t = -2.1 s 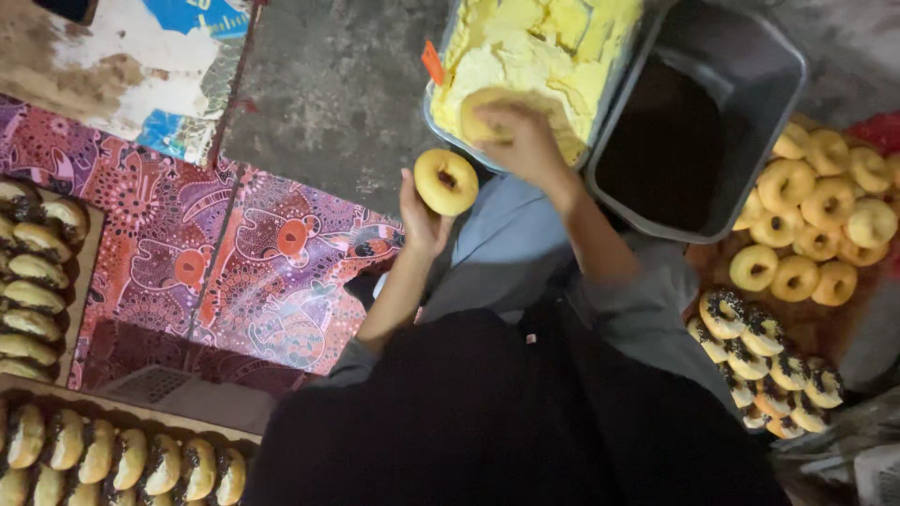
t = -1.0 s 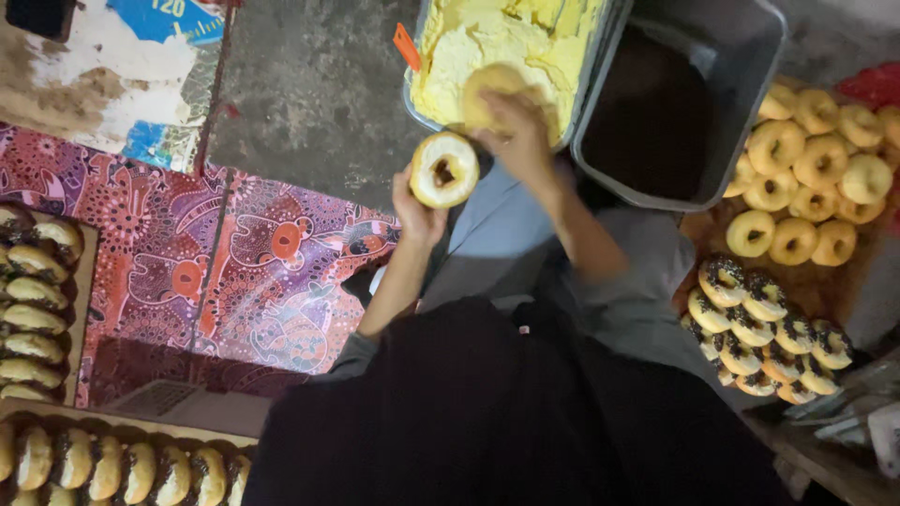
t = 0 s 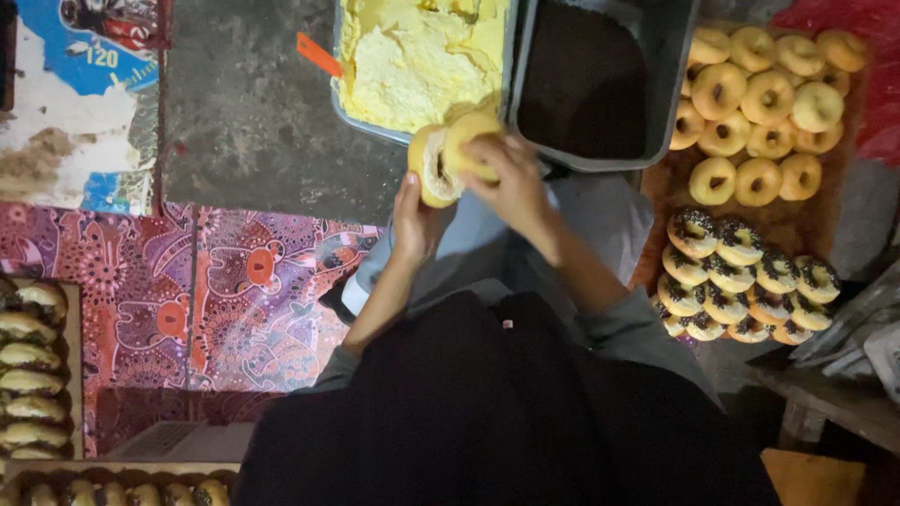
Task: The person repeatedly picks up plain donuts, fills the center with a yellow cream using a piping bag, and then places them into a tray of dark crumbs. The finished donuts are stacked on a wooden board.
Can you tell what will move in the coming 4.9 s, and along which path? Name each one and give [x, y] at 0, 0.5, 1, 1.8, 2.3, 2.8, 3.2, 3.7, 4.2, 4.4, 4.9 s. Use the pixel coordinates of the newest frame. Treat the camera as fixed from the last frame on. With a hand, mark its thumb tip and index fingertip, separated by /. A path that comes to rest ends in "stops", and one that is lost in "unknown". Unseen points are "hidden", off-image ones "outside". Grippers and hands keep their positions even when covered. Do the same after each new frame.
ring donut: [475, 148] [562, 74] [597, 115] [774, 242] [790, 247] stops
ring donut: [433, 167] [454, 182] [491, 194] [526, 194] [555, 217] [581, 103] [680, 169] [846, 244] [834, 265] stops
left hand: [410, 174]/[435, 154] [418, 182]/[445, 168] [457, 189]/[482, 181] [498, 183]/[519, 175] [523, 189]/[537, 195] [492, 185]/[515, 184] [487, 176]/[513, 175] [489, 159]/[518, 162] [499, 155]/[525, 158] [502, 153]/[528, 157] [509, 160]/[537, 165]
right hand: [464, 172]/[472, 145] [568, 89]/[569, 54] [607, 122]/[607, 104] [793, 256]/[797, 254] [581, 200]/[566, 193] [568, 122]/[569, 102] [707, 182]/[696, 162] [853, 260]/[855, 259] [813, 259]/[812, 274] [797, 208]/[824, 218] [758, 190]/[768, 188]

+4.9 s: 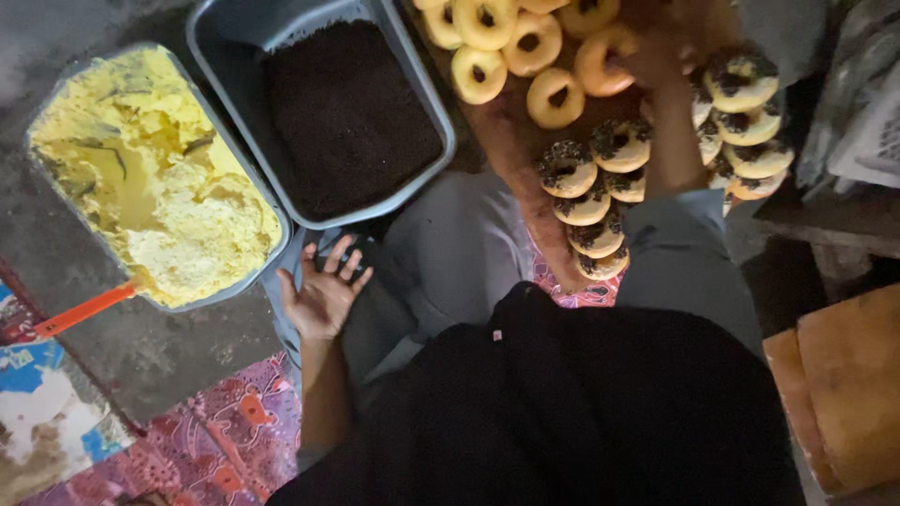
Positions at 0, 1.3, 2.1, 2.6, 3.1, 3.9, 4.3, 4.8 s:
ring donut: hidden [167, 370] [151, 376] [162, 376] [325, 185] [717, 68] [771, 16] [751, 43]
ring donut: [607, 60] [216, 372] [212, 374] [234, 345] [331, 307] [323, 290] [349, 268] [407, 278]
left hand: [276, 270]/[313, 246] [223, 356]/[229, 326] [214, 356]/[224, 330] [223, 336]/[244, 303] [316, 300]/[337, 276] [283, 298]/[316, 266] [303, 271]/[346, 238] [370, 251]/[396, 239]
right hand: [628, 31]/[644, 14] [235, 340]/[203, 348] [230, 354]/[199, 352] [243, 356]/[196, 344] [350, 176]/[341, 160] [772, 61]/[766, 49] outside [430, 240]/[412, 236]

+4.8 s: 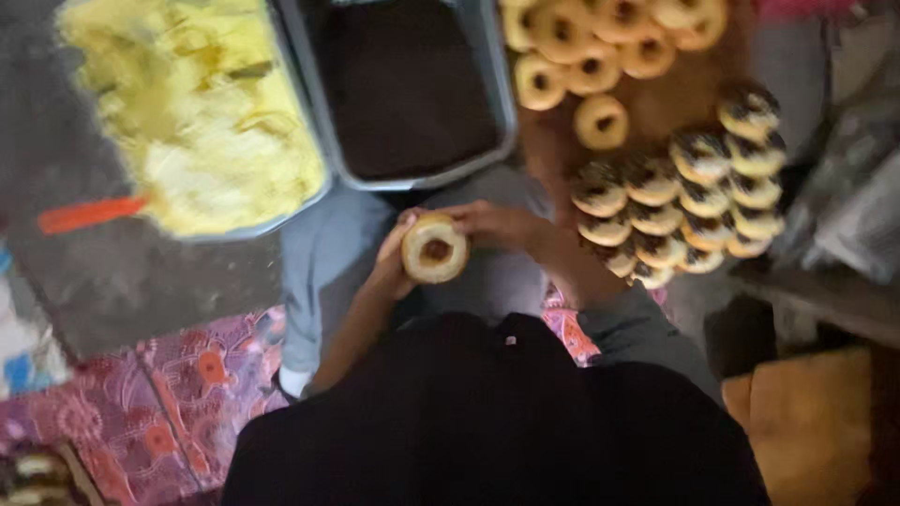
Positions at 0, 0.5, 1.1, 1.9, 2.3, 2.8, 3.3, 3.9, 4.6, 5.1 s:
ring donut: [435, 249] [412, 120] [677, 138] [702, 143] stops
ring donut: [602, 122] [602, 122] [602, 122] [599, 123] [580, 49] [387, 242] [217, 182] [214, 230] [238, 263] [414, 127]
ring donut: [561, 28] [561, 28] [561, 28] [561, 28] [476, 145] [387, 268] [300, 271] [298, 252] [289, 257] [368, 236]
left hand: [404, 214]/[427, 212] [330, 240]/[351, 229] [309, 235]/[337, 219] [327, 221]/[357, 202] [337, 225]/[367, 210] [329, 263]/[368, 229] [212, 312]/[239, 274] [217, 292]/[245, 258] [224, 289]/[247, 255] [307, 251]/[339, 225]
right hand: [468, 218]/[446, 212] [405, 138]/[398, 116] [709, 160]/[710, 138] [597, 133]/[628, 106] [586, 39]/[607, 46] [403, 229]/[394, 200] [258, 201]/[231, 181] [254, 239]/[218, 228] [271, 287]/[233, 271] [424, 125]/[420, 105]

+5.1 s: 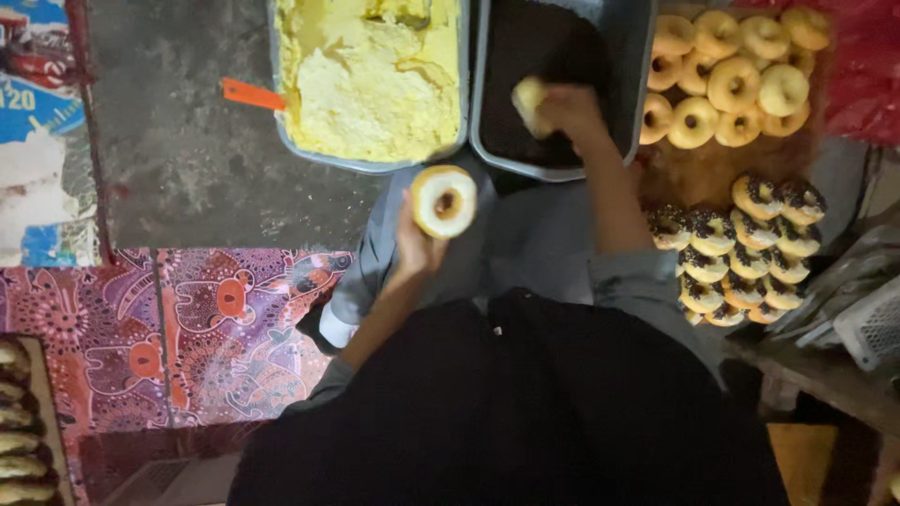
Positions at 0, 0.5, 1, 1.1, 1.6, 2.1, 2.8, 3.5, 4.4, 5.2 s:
ring donut: [533, 107] [594, 137] [686, 183] [675, 184] stops
ring donut: [443, 201] [440, 201] [457, 186] [460, 188] [511, 180] [524, 109] [716, 185] [726, 190] stops
ring donut: [692, 122] [692, 122] [692, 122] [692, 122] [692, 122] [692, 122] [692, 122] [702, 113] [525, 173] [325, 198]
ring donut: [652, 118] [652, 118] [652, 118] [652, 118] [652, 118] [652, 118] [652, 118] [652, 118] [458, 216] [368, 198]
left hand: [403, 193]/[438, 177] [398, 192]/[427, 189] [406, 176]/[444, 165] [406, 175]/[446, 167] [449, 183]/[473, 189] [441, 180]/[466, 178] [436, 168]/[467, 167] [443, 164]/[474, 164] [442, 189]/[483, 180] [319, 207]/[345, 183]
right hand: [536, 110]/[533, 93] [610, 142]/[596, 124] [680, 198]/[684, 189] [671, 206]/[681, 201] [526, 171]/[501, 159] [525, 128]/[515, 110] [718, 202]/[727, 195] [678, 113]/[696, 121] [500, 170]/[499, 148] [379, 204]/[354, 190]

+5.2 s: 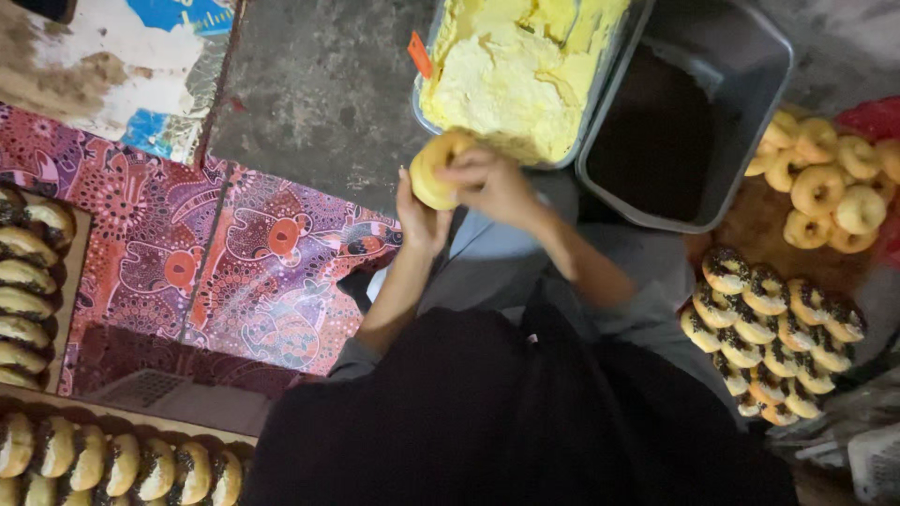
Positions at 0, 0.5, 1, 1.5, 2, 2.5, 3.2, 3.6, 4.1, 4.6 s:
ring donut: [450, 162] [453, 170] [484, 145] [502, 183] [531, 197] [529, 203] [527, 200] [615, 159] [694, 203] [718, 245]
ring donut: [433, 183] [436, 189] [450, 184] [454, 185] [492, 185] [474, 186] [477, 191] [536, 236] [516, 227] [531, 220]
left hand: [402, 173]/[433, 159] [415, 172]/[443, 161] [417, 173]/[451, 161] [430, 172]/[463, 164] [495, 212]/[502, 177] [456, 185]/[489, 171] [459, 185]/[491, 172] [513, 220]/[538, 219] [500, 221]/[511, 217] [502, 198]/[529, 200]
right hand: [463, 188]/[448, 167] [467, 192]/[450, 172] [468, 185]/[463, 155] [496, 217]/[492, 177] [534, 205]/[538, 170] [522, 240]/[529, 218] [517, 248]/[527, 186] [619, 162]/[617, 151] [715, 223]/[709, 202] [735, 254]/[738, 253]

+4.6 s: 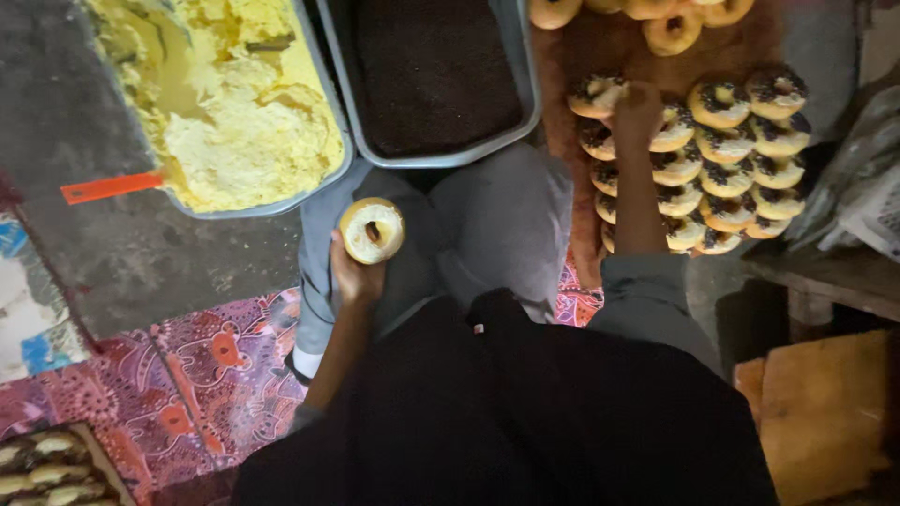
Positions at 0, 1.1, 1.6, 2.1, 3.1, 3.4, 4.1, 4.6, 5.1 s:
ring donut: [598, 96] [574, 101] stops
ring donut: [371, 231] [398, 111] [629, 80] [623, 88] stops
ring donut: outside outside outside outside outside outside [486, 112] [230, 353] [92, 274]
pale ring donut: outside outside outside outside outside outside [460, 125] [274, 350] [137, 373]
left hand: [331, 232]/[362, 210] [345, 220]/[373, 209] [327, 218]/[361, 202] [331, 206]/[368, 192] [323, 210]/[362, 195] [315, 205]/[358, 188] [371, 232]/[378, 190] [300, 282]/[302, 251] [171, 328]/[202, 290]
right hand: [622, 92]/[627, 87] [418, 130]/[410, 109] [654, 99]/[660, 81] [654, 95]/[656, 87] [594, 42]/[639, 27] outside [463, 142]/[464, 110] [337, 302]/[299, 252] [200, 219]/[165, 203]

